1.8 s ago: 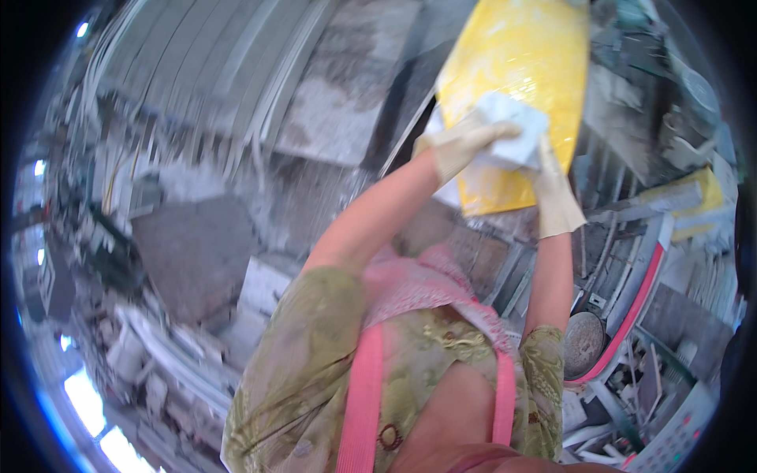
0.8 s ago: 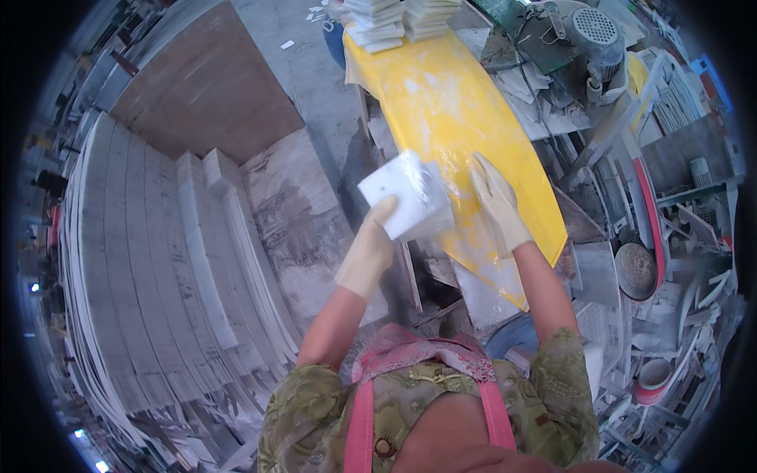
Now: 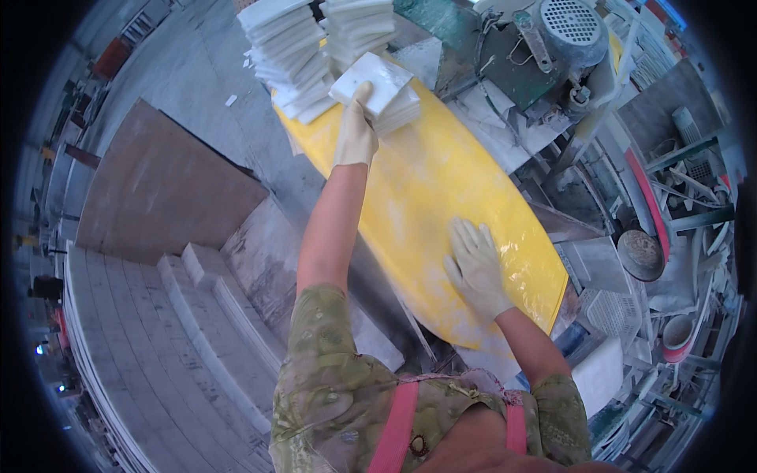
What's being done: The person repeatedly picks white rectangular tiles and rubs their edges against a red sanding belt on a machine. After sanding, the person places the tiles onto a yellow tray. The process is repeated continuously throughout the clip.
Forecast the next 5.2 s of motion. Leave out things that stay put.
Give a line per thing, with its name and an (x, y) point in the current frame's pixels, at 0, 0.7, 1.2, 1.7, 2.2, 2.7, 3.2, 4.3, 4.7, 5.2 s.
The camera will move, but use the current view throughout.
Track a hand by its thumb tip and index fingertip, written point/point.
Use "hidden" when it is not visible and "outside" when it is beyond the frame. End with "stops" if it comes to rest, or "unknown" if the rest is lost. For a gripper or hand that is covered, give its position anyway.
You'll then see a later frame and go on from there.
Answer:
stack of white square tiles: (376, 92) (392, 91) (399, 94) stops
left hand: (366, 85)/(364, 82) (375, 74)/(373, 77) (361, 75)/(343, 72) (444, 347)/(444, 335) (537, 347)/(533, 329) (547, 316)/(538, 298) (515, 290)/(498, 280) (419, 243)/(418, 234) (410, 241)/(416, 233) (410, 243)/(411, 235)
right hand: (451, 258)/(455, 226) (449, 258)/(453, 228) (449, 258)/(451, 226) (444, 239)/(443, 215) (601, 263)/(597, 253) (629, 291)/(628, 283) (645, 199)/(644, 188) (632, 208)/(637, 195) (625, 213)/(631, 201) (622, 212)/(628, 199)

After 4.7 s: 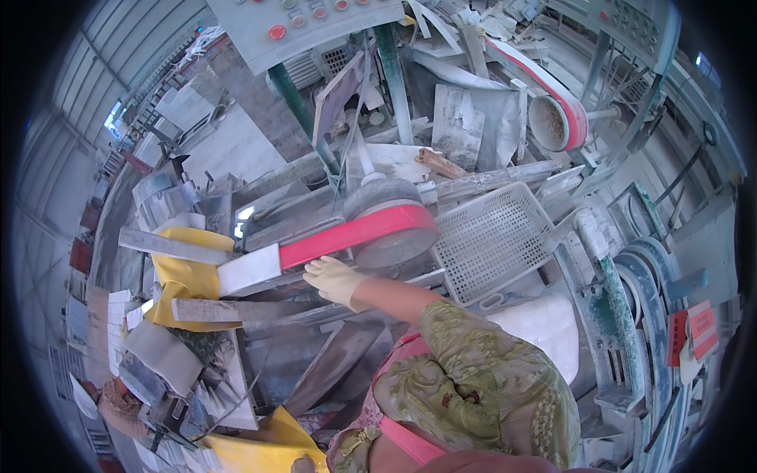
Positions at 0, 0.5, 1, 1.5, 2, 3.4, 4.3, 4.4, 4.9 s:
left hand: (311, 459)/(308, 451) (312, 460)/(308, 455) (306, 453)/(303, 449) (313, 459)/(311, 457) (315, 462)/(314, 463) (317, 450)/(322, 451) (311, 450)/(323, 457) stops

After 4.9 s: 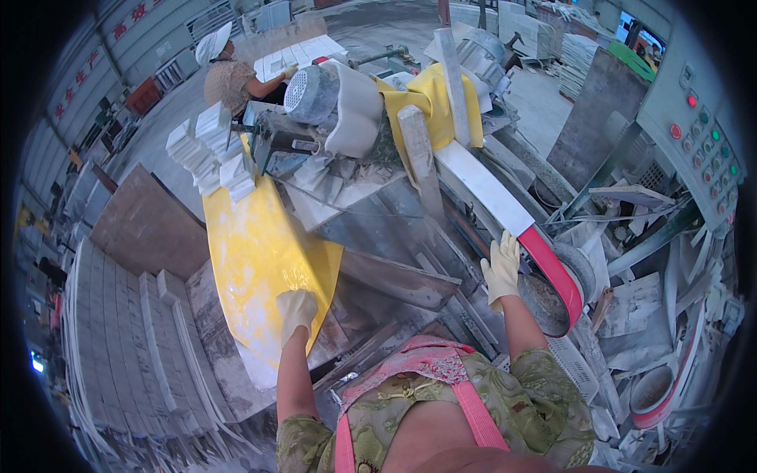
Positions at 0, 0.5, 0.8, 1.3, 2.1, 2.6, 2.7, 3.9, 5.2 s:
small stack of white square tiles: hidden hidden hidden hidden hidden hidden hidden (515, 223) (375, 241)
right hand: (485, 261)/(496, 243) (490, 253)/(501, 233) (491, 245)/(507, 219) (493, 252)/(509, 224) (499, 254)/(514, 227) (501, 257)/(517, 231) (501, 257)/(517, 231) (528, 249)/(530, 226) (381, 239)/(380, 241)

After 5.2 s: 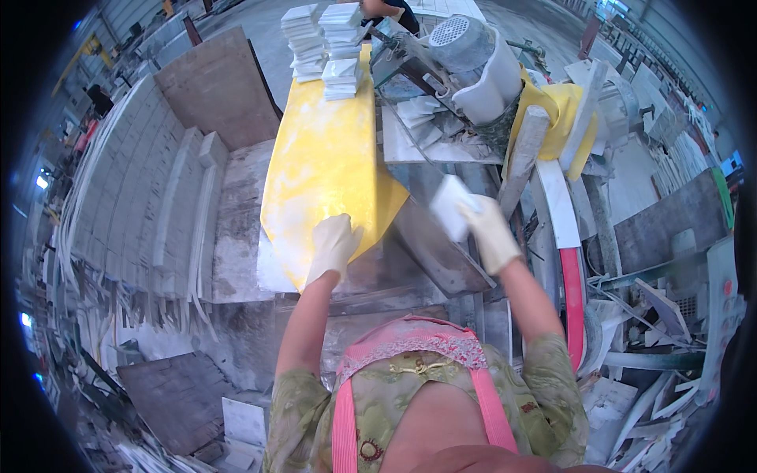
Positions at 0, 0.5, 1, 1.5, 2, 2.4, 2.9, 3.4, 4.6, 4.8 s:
small stack of white square tiles: (453, 207) (318, 240) (312, 240) (305, 240) (301, 237) (318, 237) (308, 212) (309, 209) (284, 227) (286, 226)
white square tiles: hidden hidden (565, 242) (563, 231) (554, 209) (558, 201) (379, 185) (318, 208) hidden hidden
left hand: (357, 227)/(343, 227) (325, 225)/(307, 226) (312, 229)/(298, 228) (308, 223)/(294, 222) (311, 225)/(292, 225) (321, 224)/(305, 232) (311, 199)/(306, 210) (320, 199)/(304, 212) (280, 214)/(267, 218) (283, 212)/(270, 214)
right hand: (461, 209)/(456, 210) (329, 264)/(328, 234) (561, 256)/(566, 230) (557, 243)/(567, 224) (550, 230)/(549, 195) (558, 219)/(563, 205) (395, 176)/(388, 184) (315, 232)/(317, 211) (527, 172)/(551, 164) (530, 178)/(550, 171)

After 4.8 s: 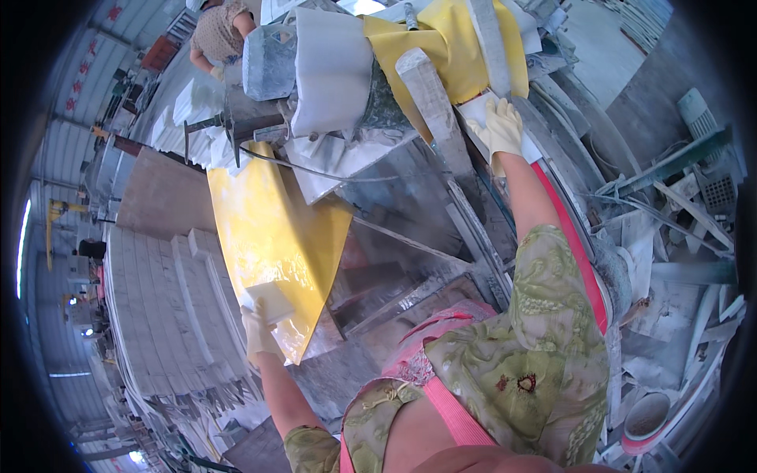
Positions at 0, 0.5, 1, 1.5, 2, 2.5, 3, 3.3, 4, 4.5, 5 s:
small stack of white square tiles: (269, 303) hidden hidden hidden hidden (272, 295) (274, 294) (274, 288) (269, 298) stops
white square tiles: (499, 131) (529, 181) (542, 207) (547, 227) (538, 193) (539, 184) (309, 247) (279, 267) hidden hidden hidden
white square tile: hidden hidden hidden hidden hidden hidden hidden hidden (480, 110) (482, 115) (538, 188)
right hand: (470, 125)/(491, 101) (500, 164)/(524, 153) (556, 212)/(562, 192) (553, 236)/(550, 221) (550, 216)/(543, 183) (540, 193)/(542, 166) (312, 250)/(310, 233) (271, 289)/(281, 268) (436, 143)/(447, 145) (463, 124)/(492, 99) (530, 208)/(547, 177)

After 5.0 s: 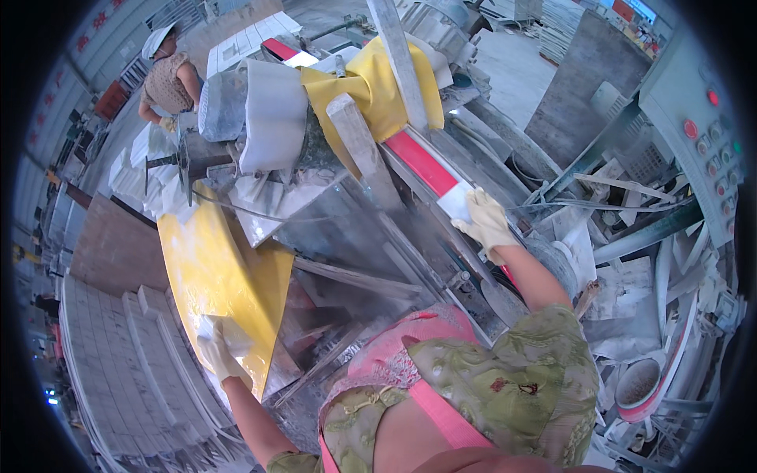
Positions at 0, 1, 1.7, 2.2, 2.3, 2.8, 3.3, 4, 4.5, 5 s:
white square tile: (461, 203) (366, 228) (228, 328) hidden hidden hidden hidden hidden hidden hidden
left hand: (216, 322)/(208, 328) (224, 318)/(212, 312) (213, 321)/(215, 329) (207, 320)/(217, 342) (198, 317)/(217, 346) (190, 325)/(205, 352) (224, 326)/(217, 350) (216, 341)/(223, 338) (220, 352)/(233, 349) (202, 342)/(216, 332)
right hand: (458, 223)/(469, 193) (373, 222)/(371, 216) (253, 339)/(230, 308) (253, 338)/(233, 312) (256, 343)/(238, 318) (265, 347)/(247, 329) (265, 344)/(247, 329) (264, 337)/(250, 322) (269, 332)/(256, 317) (256, 337)/(252, 321)

